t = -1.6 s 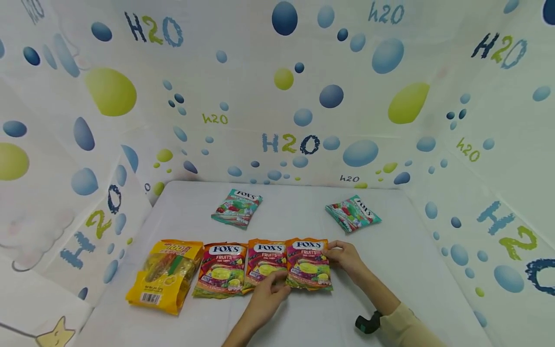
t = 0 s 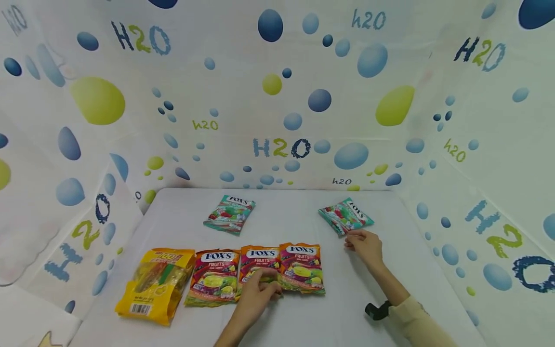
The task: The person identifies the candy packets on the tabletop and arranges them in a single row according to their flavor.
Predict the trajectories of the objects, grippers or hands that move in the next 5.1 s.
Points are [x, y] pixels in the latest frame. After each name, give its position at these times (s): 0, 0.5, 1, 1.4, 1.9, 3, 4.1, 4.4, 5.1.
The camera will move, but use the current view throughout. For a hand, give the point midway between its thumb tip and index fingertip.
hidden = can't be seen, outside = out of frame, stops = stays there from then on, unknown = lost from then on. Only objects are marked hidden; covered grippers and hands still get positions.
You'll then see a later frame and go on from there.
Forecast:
left hand: [272, 277] [288, 254] [304, 243] [310, 237] [317, 232] [320, 220] [315, 214] stops
right hand: [342, 234] [359, 229] [362, 229] [363, 227] [363, 223] [357, 219] [353, 217] stops

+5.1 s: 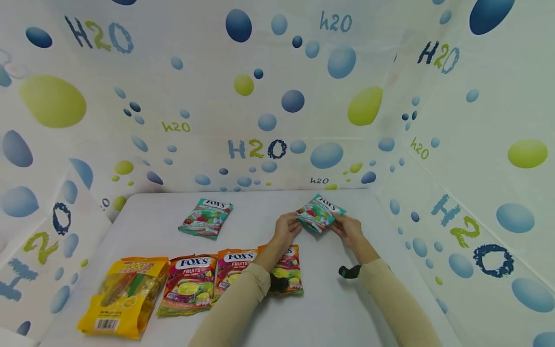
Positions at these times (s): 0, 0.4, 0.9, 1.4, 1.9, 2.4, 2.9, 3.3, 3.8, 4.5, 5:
teal Fox's mint candy packet: [320, 213] [321, 215] [323, 221] [324, 224] [323, 228] [323, 232] [324, 239] [323, 244] [323, 252] [323, 260] [322, 264]
left hand: [290, 214] [289, 215] [292, 219] [291, 223] [292, 232] [295, 241] [299, 250] [298, 259] [298, 270] [298, 281] [298, 287]
right hand: [327, 213] [328, 217] [331, 220] [331, 223] [330, 225] [331, 227] [331, 232] [331, 235] [328, 240] [326, 245] [325, 248]

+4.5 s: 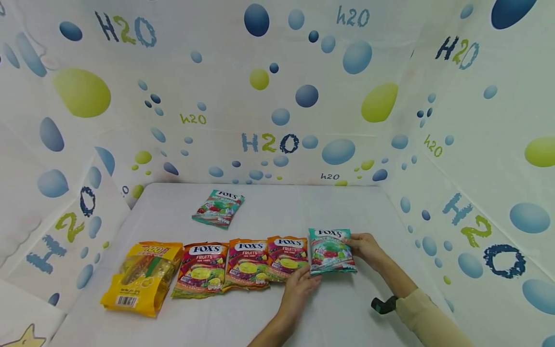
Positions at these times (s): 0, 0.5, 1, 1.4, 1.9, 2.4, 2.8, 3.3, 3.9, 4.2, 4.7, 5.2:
left hand: [306, 272] [306, 278] [306, 281] [306, 284] [305, 284] [305, 283] [301, 280] [280, 256] [255, 229] [240, 220] [222, 214] [210, 211]
right hand: [335, 239] [334, 242] [332, 243] [331, 243] [331, 244] [333, 241] [332, 235] [310, 226] [271, 222] [257, 223] [243, 220] [235, 219]

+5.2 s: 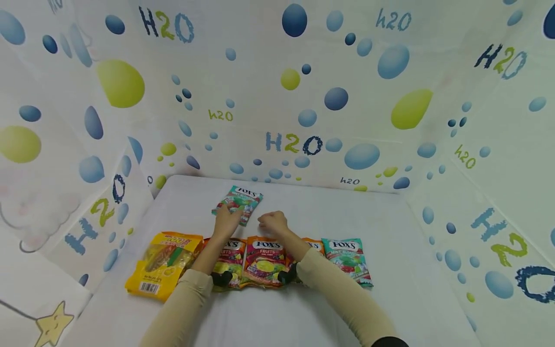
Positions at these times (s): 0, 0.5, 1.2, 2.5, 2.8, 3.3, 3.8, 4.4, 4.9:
teal Fox's mint candy packet: [239, 204] [240, 205] [240, 207] [239, 206] [239, 204] [245, 199] [253, 197] [264, 196] [273, 198]
left hand: [230, 207] [221, 205] [213, 204] [215, 203] [216, 201] [222, 198] [230, 197] [242, 197] [251, 199]
right hand: [254, 217] [248, 215] [241, 214] [242, 210] [243, 207] [249, 203] [258, 201] [270, 200] [279, 200]

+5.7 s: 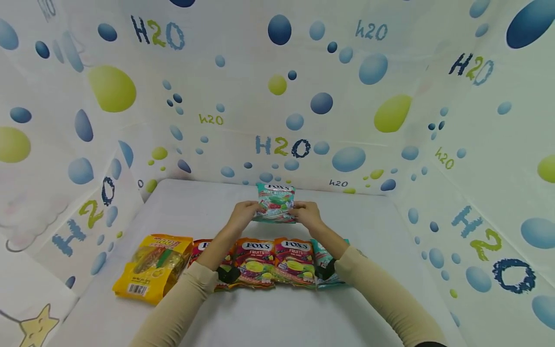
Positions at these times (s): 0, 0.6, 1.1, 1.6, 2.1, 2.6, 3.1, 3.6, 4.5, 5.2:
teal Fox's mint candy packet: [276, 203] [287, 207] [295, 208] [305, 214] [317, 217] [330, 223] [339, 229] [346, 234] [362, 246] [371, 255]
left hand: [254, 205] [268, 209] [275, 212] [286, 215] [297, 220] [311, 226] [321, 232] [329, 237] [345, 250] [355, 259]
right hand: [282, 207] [294, 210] [302, 213] [314, 215] [326, 219] [339, 226] [348, 231] [356, 237] [371, 250] [381, 260]

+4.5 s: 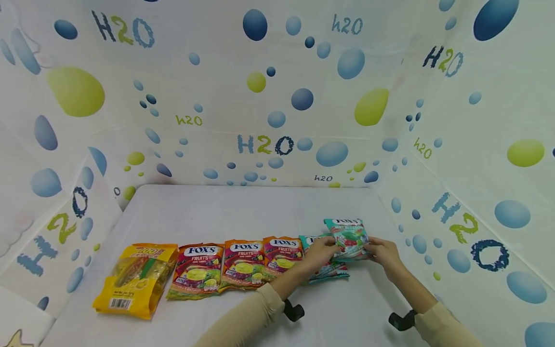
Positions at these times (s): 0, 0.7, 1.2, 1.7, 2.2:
teal Fox's mint candy packet: [349, 239] [358, 247] [360, 252] stops
left hand: [333, 244] [342, 252] [346, 257] [347, 260] [350, 272]
right hand: [358, 242] [368, 251] [370, 254] stops

